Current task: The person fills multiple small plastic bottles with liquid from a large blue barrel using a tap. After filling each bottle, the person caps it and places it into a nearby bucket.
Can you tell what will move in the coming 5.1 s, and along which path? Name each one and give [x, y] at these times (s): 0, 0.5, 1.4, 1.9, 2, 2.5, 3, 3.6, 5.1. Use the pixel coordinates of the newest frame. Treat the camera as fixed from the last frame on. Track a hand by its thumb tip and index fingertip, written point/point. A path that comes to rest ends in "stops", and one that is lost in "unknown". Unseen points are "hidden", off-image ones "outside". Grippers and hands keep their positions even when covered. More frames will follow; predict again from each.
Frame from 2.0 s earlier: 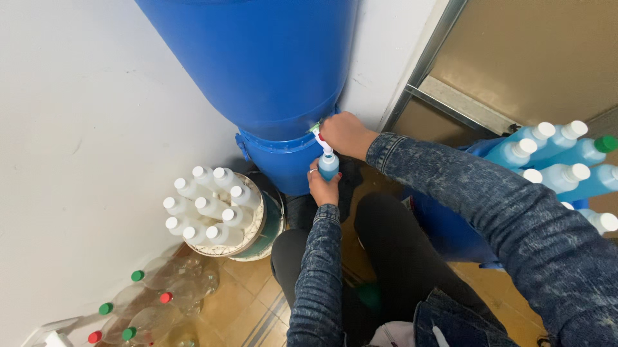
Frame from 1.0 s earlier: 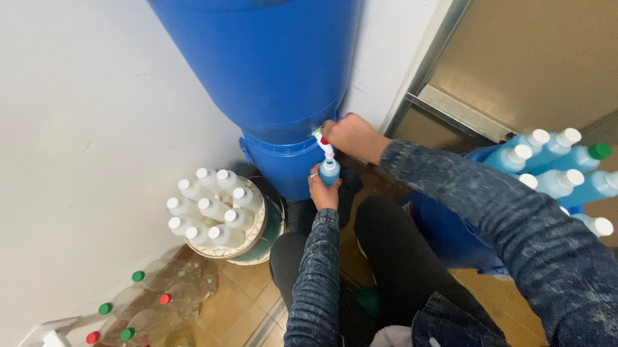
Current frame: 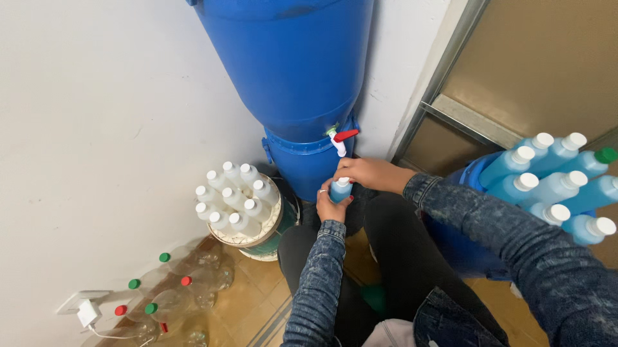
small plastic bottle: [340, 191] [342, 191] [342, 192] [343, 188] [342, 188] [341, 189] [342, 188] [420, 148] [604, 211]
white bottle cap: [343, 180] [342, 181] [339, 180] [340, 174] [341, 175] [339, 175] [340, 177] [445, 133] outside
left hand: [351, 198]/[333, 179] [352, 195]/[333, 177] [352, 197]/[334, 177] [352, 192]/[333, 175] [353, 193]/[332, 175] [352, 193]/[332, 177] [352, 194]/[332, 176] [348, 194]/[327, 181] [342, 206]/[335, 204]
right hand: [348, 182]/[335, 182] [349, 174]/[336, 182] [349, 182]/[346, 185] [337, 183]/[351, 165] [342, 180]/[331, 168] [345, 180]/[338, 170] [346, 181]/[340, 173] [441, 141]/[434, 123] outside

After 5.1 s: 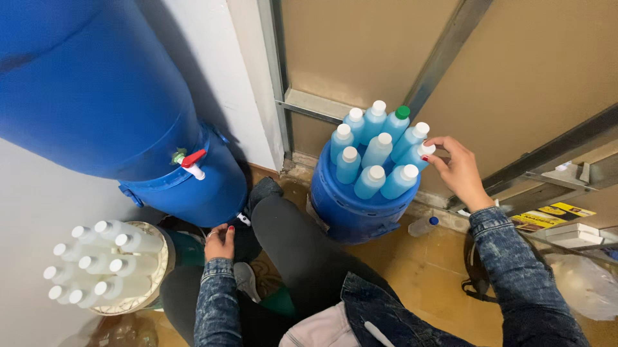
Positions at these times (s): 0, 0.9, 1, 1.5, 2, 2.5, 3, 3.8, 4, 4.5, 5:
small plastic bottle: [377, 152] [377, 152] [377, 152] [382, 108] [221, 221] [225, 226] [220, 223] [207, 220] [196, 220] [215, 203] [211, 196]
white bottle cap: [427, 148] [425, 156] [425, 157] [424, 161] [424, 161] [424, 161] [424, 161] hidden hidden hidden hidden
white bottle cap: [384, 139] [384, 139] [384, 139] [400, 86] [217, 202] [214, 214] [216, 209] hidden hidden hidden hidden
left hand: [233, 224]/[227, 223] [238, 220]/[230, 220] [237, 219]/[229, 219] [237, 216]/[232, 215] [247, 226]/[205, 205] [245, 225]/[217, 212] [232, 231]/[207, 210] [227, 222]/[194, 212] [211, 220]/[181, 214] [224, 209]/[205, 194] [223, 202]/[202, 191]
right hand: [426, 156]/[425, 144] [406, 139]/[403, 126] [383, 143]/[378, 127] [389, 96]/[405, 83] [213, 212]/[217, 199] [206, 219]/[209, 209] [215, 219]/[229, 204] [195, 187]/[184, 189] [189, 183]/[193, 175] [185, 177]/[195, 163] [187, 179]/[199, 165]

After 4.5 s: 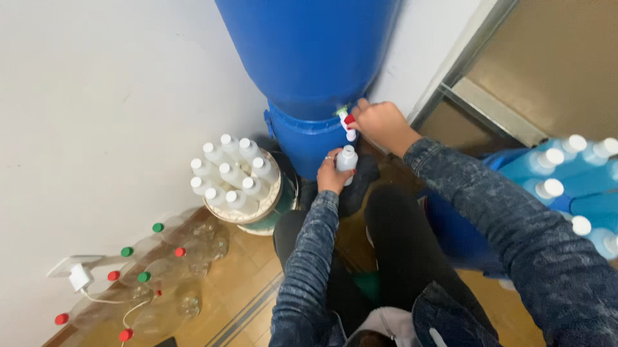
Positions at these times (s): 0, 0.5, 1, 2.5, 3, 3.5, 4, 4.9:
right hand: [348, 127]/[362, 118] [348, 130]/[363, 121] [346, 128]/[364, 126] stops

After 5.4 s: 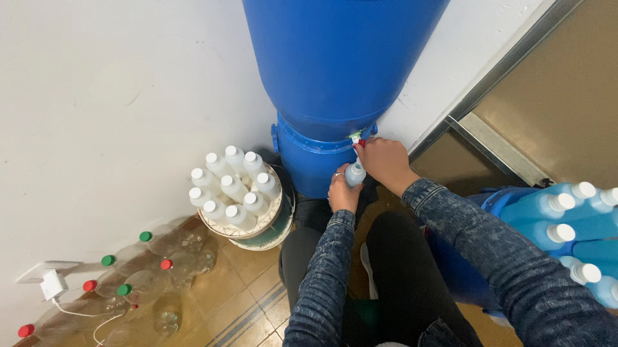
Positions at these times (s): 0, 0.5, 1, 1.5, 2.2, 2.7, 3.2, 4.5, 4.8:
red tap handle: [361, 143] [362, 143] [362, 144] [362, 144] [362, 145] [361, 144] [374, 134] stops
small plastic bottle: [355, 173] [354, 173] [356, 173] [356, 173] [355, 173] [354, 174] [351, 176] [350, 184] [351, 186]
right hand: [355, 147]/[372, 153] [365, 156]/[377, 153] [370, 160]/[377, 151] [370, 161]/[376, 149] [375, 153]/[374, 143] [376, 140]/[370, 141] [391, 131]/[390, 137] [363, 180]/[348, 174] [364, 179]/[345, 182]

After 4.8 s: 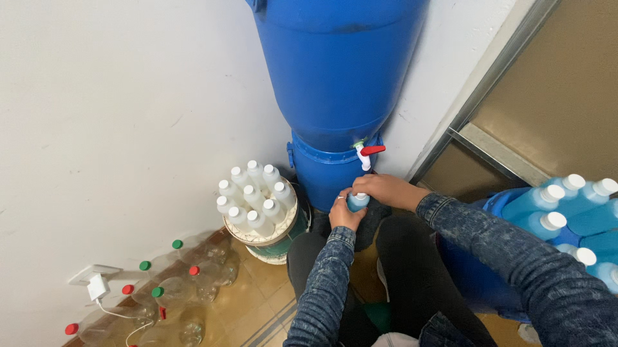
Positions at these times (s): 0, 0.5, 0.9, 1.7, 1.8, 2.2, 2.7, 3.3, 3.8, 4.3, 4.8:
small plastic bottle: [357, 201] [360, 202] [358, 200] [358, 200] [357, 202] [406, 184] outside [599, 230] [587, 233] stops
white bottle cap: [360, 195] [364, 196] [361, 191] [363, 193] [363, 195] [427, 172] outside outside [615, 225] [613, 231] [613, 231]
left hand: [366, 208]/[352, 189] [368, 210]/[356, 191] [368, 208]/[355, 189] [366, 207]/[354, 189] [365, 209]/[353, 191] [376, 219]/[350, 182] [356, 201]/[349, 189] [353, 204]/[350, 193] [355, 206]/[354, 197] [356, 209]/[355, 199] [325, 217]/[327, 211]
right hand: [366, 192]/[348, 195] [357, 194]/[373, 185] [359, 198]/[381, 193] [363, 204]/[361, 187] [360, 203]/[360, 191] [409, 180]/[417, 164] outside [600, 225]/[611, 220] [590, 232]/[600, 224] [608, 221]/outside [371, 271]/[365, 273]

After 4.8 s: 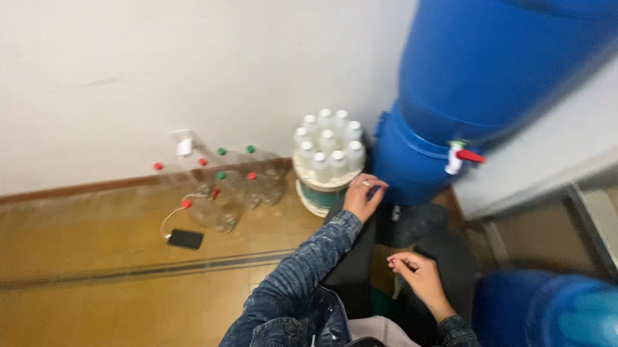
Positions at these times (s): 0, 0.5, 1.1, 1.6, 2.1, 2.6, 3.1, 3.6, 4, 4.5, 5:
small plastic bottle: [322, 168] [322, 168] [319, 169] [321, 178] [438, 232] [427, 233] [424, 232] [425, 237] [426, 207] [432, 187] [437, 184]
white bottle cap: [320, 158] [320, 158] [317, 161] [327, 173] [451, 226] [459, 232] [451, 227] [458, 220] hidden hidden hidden
left hand: [382, 188]/[387, 185] [317, 173]/[307, 160] [318, 169]/[314, 157] [330, 182]/[323, 168] [445, 248]/[441, 210] [416, 248]/[427, 218] [417, 248]/[422, 216] [426, 255]/[435, 219] [423, 222]/[428, 191] [426, 200]/[425, 178] [428, 197]/[427, 174]
right hand: [395, 260]/[389, 258] [384, 260]/[378, 262] [381, 260]/[375, 260] [386, 254]/[382, 247] [433, 244]/[446, 219] [446, 228]/[466, 245] [453, 221]/[465, 232] [444, 218]/[450, 222] [490, 170]/[472, 163] [460, 163]/[478, 160] [456, 159]/[476, 162]

